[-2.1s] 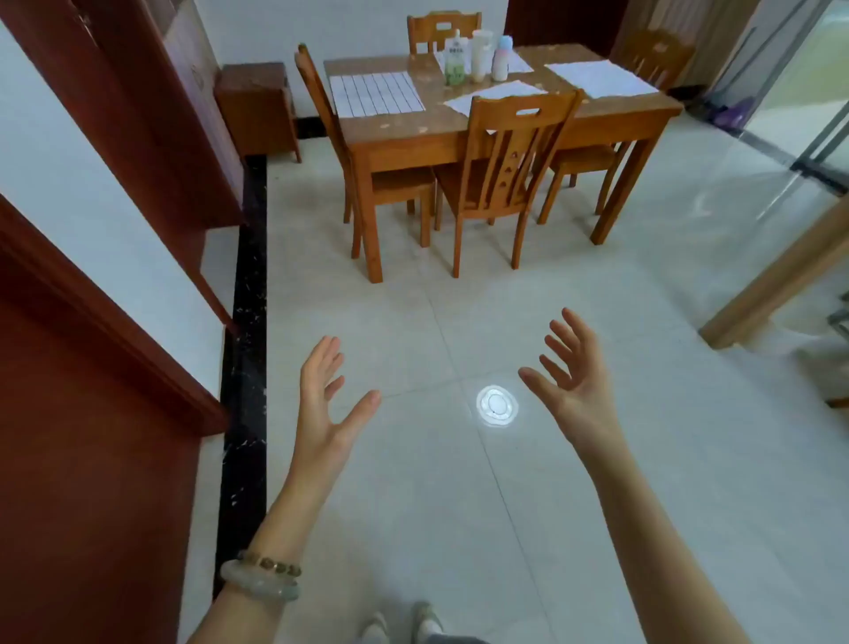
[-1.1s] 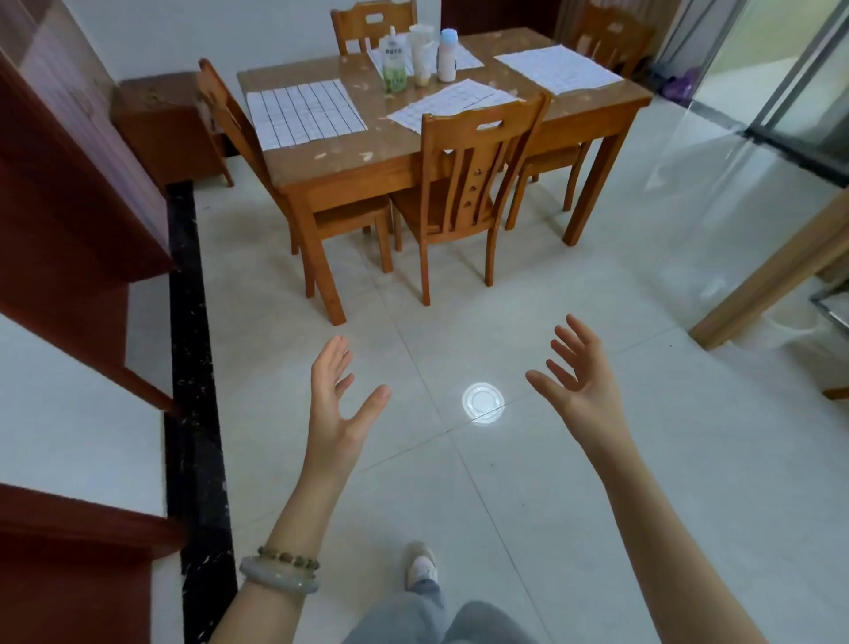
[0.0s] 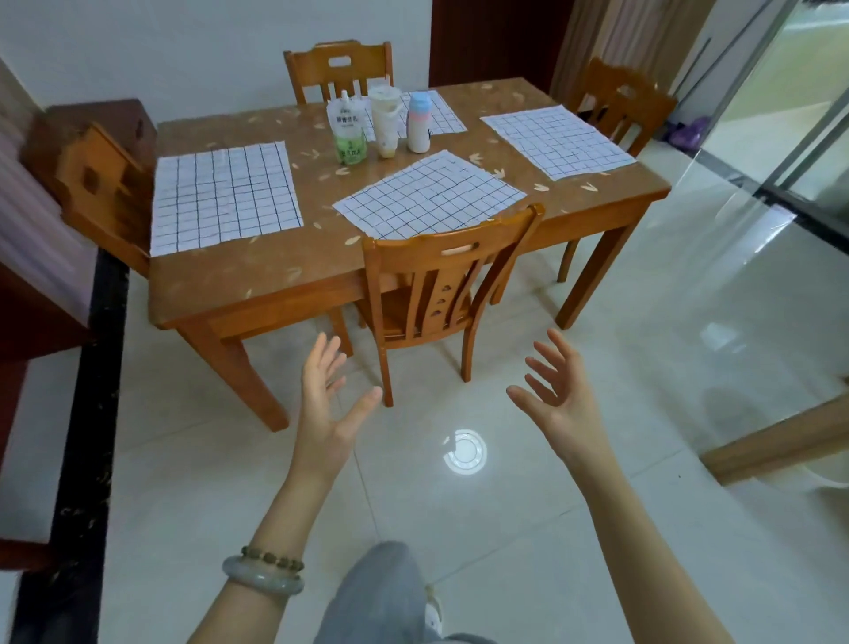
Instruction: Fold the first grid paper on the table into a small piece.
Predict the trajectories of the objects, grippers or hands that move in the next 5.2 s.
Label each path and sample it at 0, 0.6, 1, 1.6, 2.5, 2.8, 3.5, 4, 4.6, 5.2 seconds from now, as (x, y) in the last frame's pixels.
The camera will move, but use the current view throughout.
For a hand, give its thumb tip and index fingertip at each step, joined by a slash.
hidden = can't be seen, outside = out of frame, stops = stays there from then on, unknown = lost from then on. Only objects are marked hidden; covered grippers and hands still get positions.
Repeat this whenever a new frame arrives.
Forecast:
white grid paper: (430, 198) (430, 198) (430, 198) (430, 198) (427, 199) (426, 202) (418, 200) (417, 212) (413, 178) (422, 179)
left hand: (381, 387)/(329, 329) (398, 194)/(360, 165) (405, 157)/(372, 136) (415, 136)/(377, 125) (411, 225)/(392, 217) (400, 221)/(384, 211) (356, 185)/(345, 179) (344, 185)/(337, 180) (335, 156)/(332, 157) (348, 194)/(354, 191)
right hand: (504, 386)/(543, 326) (475, 206)/(501, 167) (467, 167)/(487, 134) (469, 133)/(473, 103) (461, 185)/(455, 187) (457, 199)/(454, 192) (460, 159)/(455, 159) (465, 165)/(459, 164) (460, 129)/(464, 131) (497, 161)/(490, 162)

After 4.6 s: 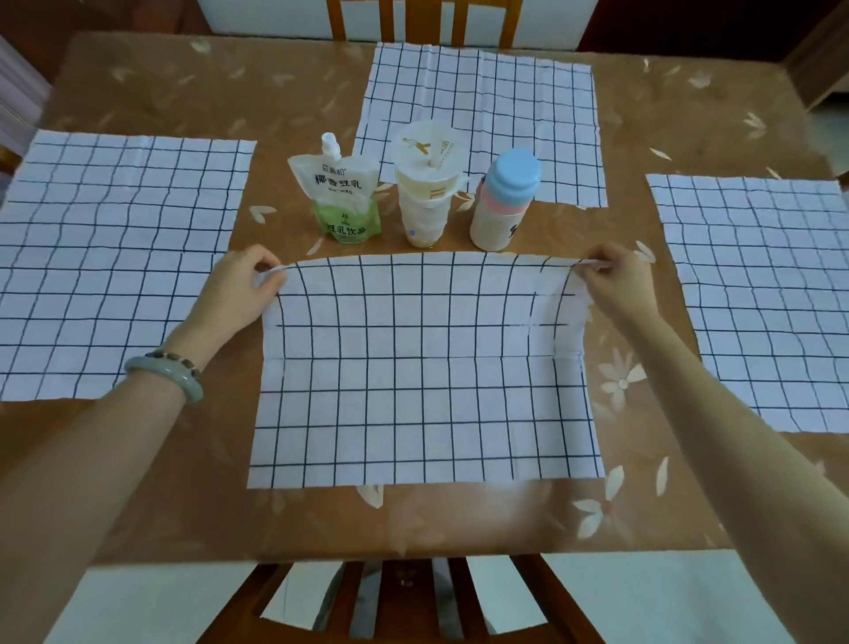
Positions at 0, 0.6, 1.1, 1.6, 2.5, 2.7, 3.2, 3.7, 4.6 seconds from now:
white grid paper: (426, 361) (427, 415) (428, 417) (424, 411) (424, 413) (423, 411) (424, 411) (428, 411) (359, 419)
left hand: (283, 272)/(279, 270) (252, 416)/(266, 412) (301, 459)/(296, 440) (401, 393)/(387, 356) (382, 396)/(357, 352) (383, 403)/(360, 361) (295, 407)/(258, 381) (292, 403)/(266, 403) (207, 387)/(211, 372)
right hand: (578, 266)/(585, 271) (615, 417)/(599, 410) (635, 465)/(601, 426) (426, 397)/(432, 366) (433, 390)/(442, 358) (439, 400)/(443, 367) (547, 392)/(562, 372) (440, 426)/(440, 390) (357, 448)/(368, 370)

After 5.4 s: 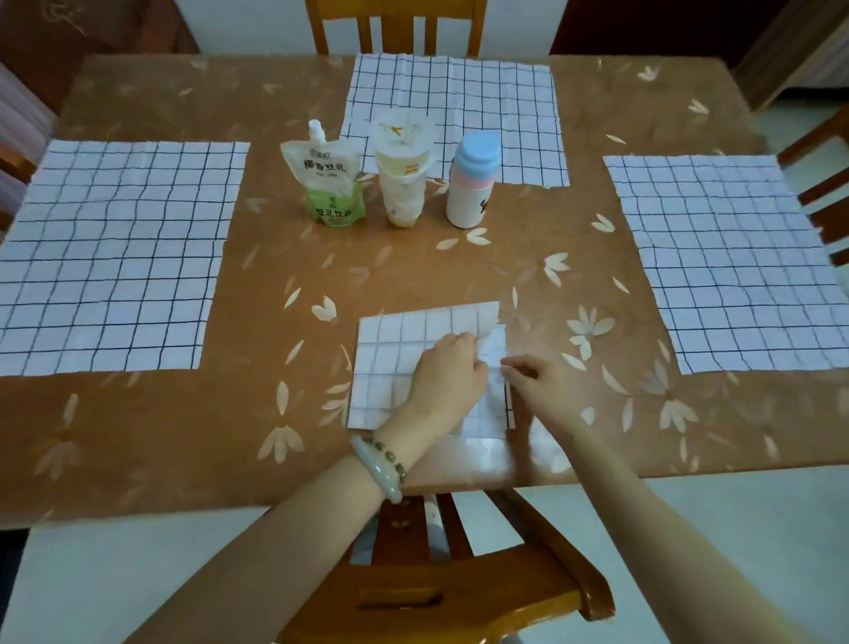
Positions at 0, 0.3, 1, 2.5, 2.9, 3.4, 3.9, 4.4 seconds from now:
white grid paper: (424, 369) (429, 375) stops
left hand: (472, 356)/(468, 361) (485, 369)/(482, 361) (415, 375)/(395, 338) (427, 364)/(407, 328) (387, 369)/(359, 329) (367, 401)/(356, 360) (368, 404)/(353, 365) (381, 366)/(373, 345)
right hand: (507, 367)/(500, 365) (497, 348)/(492, 368) (509, 366)/(512, 346) (472, 362)/(480, 338) (472, 361)/(480, 336) (471, 361)/(480, 335) (439, 393)/(439, 367) (432, 394)/(438, 360)

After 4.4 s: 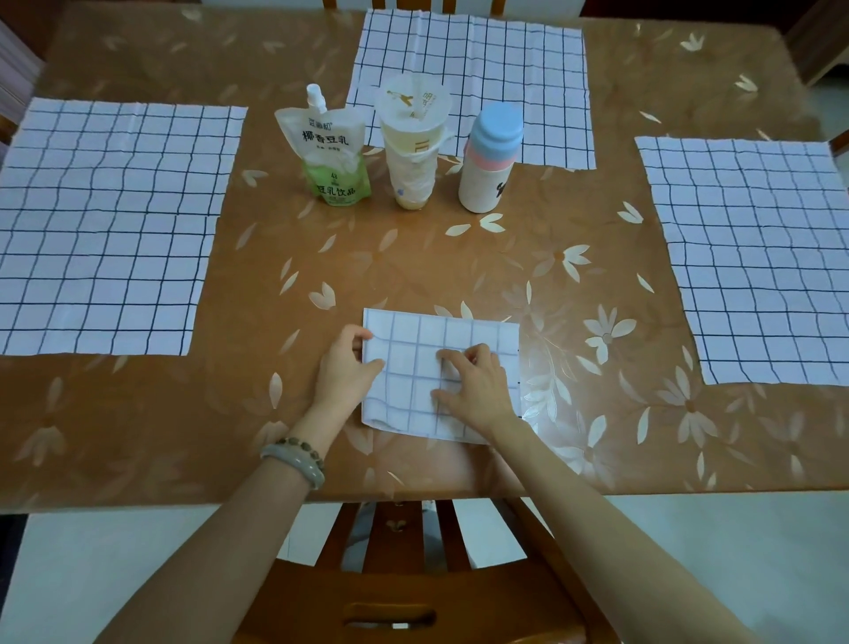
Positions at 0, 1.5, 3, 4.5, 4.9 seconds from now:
white grid paper: (438, 376) (382, 371) (410, 379) (420, 376) (420, 376)
left hand: (380, 361)/(373, 339) (312, 390)/(320, 325) (402, 358)/(390, 325) (401, 391)/(391, 368) (404, 391)/(375, 349)
right hand: (434, 393)/(442, 357) (374, 413)/(383, 324) (414, 354)/(424, 323) (424, 325)/(422, 314) (419, 330)/(421, 311)

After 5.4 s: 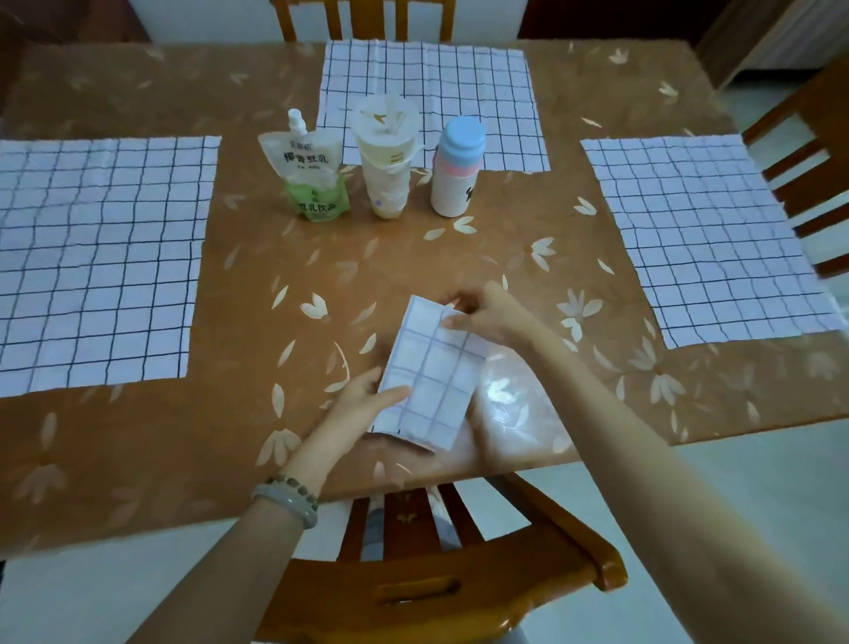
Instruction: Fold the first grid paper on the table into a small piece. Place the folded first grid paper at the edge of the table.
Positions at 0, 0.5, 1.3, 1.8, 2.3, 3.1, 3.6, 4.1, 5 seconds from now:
white grid paper: (432, 373) (517, 378) (801, 442) (828, 404) (798, 385) (776, 384) (840, 379) (836, 372) (836, 372)
left hand: (408, 387)/(409, 374) (484, 387)/(490, 361) (802, 455)/(798, 431) (817, 404)/(803, 391) (793, 382)/(782, 375) (832, 397)/(780, 363) outside/(845, 341) outside outside
right hand: (444, 324)/(444, 313) (589, 361)/(591, 361) outside outside outside (847, 392)/(824, 359) outside outside outside

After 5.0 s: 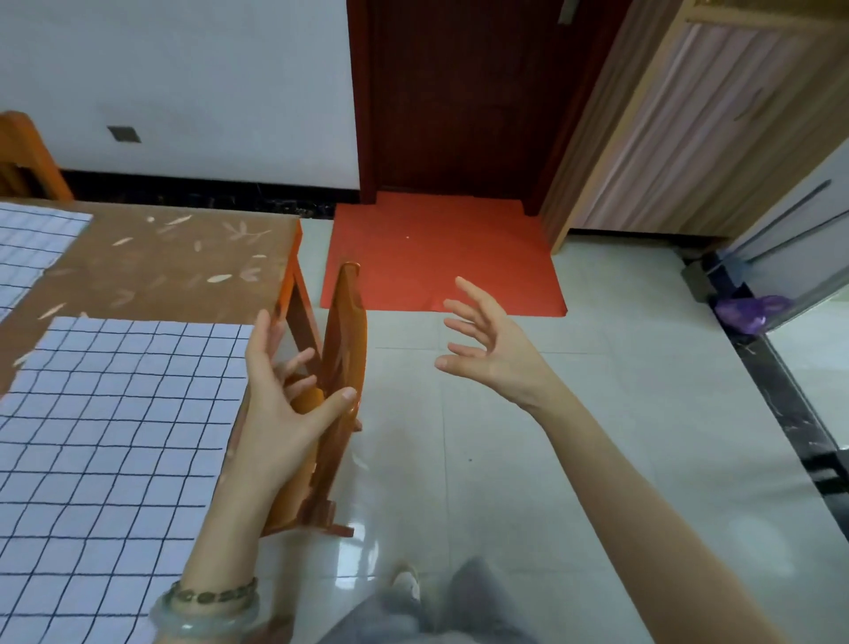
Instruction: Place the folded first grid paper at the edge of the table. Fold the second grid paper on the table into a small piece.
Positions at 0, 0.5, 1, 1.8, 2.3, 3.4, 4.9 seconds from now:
white grid paper: (103, 471) (103, 471) (103, 471) (103, 471) (111, 455) (153, 403) (122, 370)
left hand: (356, 393)/(269, 307) (351, 295)/(258, 243) (306, 277)/(179, 286) (131, 427)/outside (125, 486)/(65, 507) (3, 475)/outside (6, 520)/(1, 521)
right hand: (432, 363)/(454, 280) (387, 256)/(377, 197) (314, 239)/(262, 189) (137, 331)/(69, 309) (154, 384)/(127, 377) (98, 290)/(93, 295) (169, 248)/(159, 252)

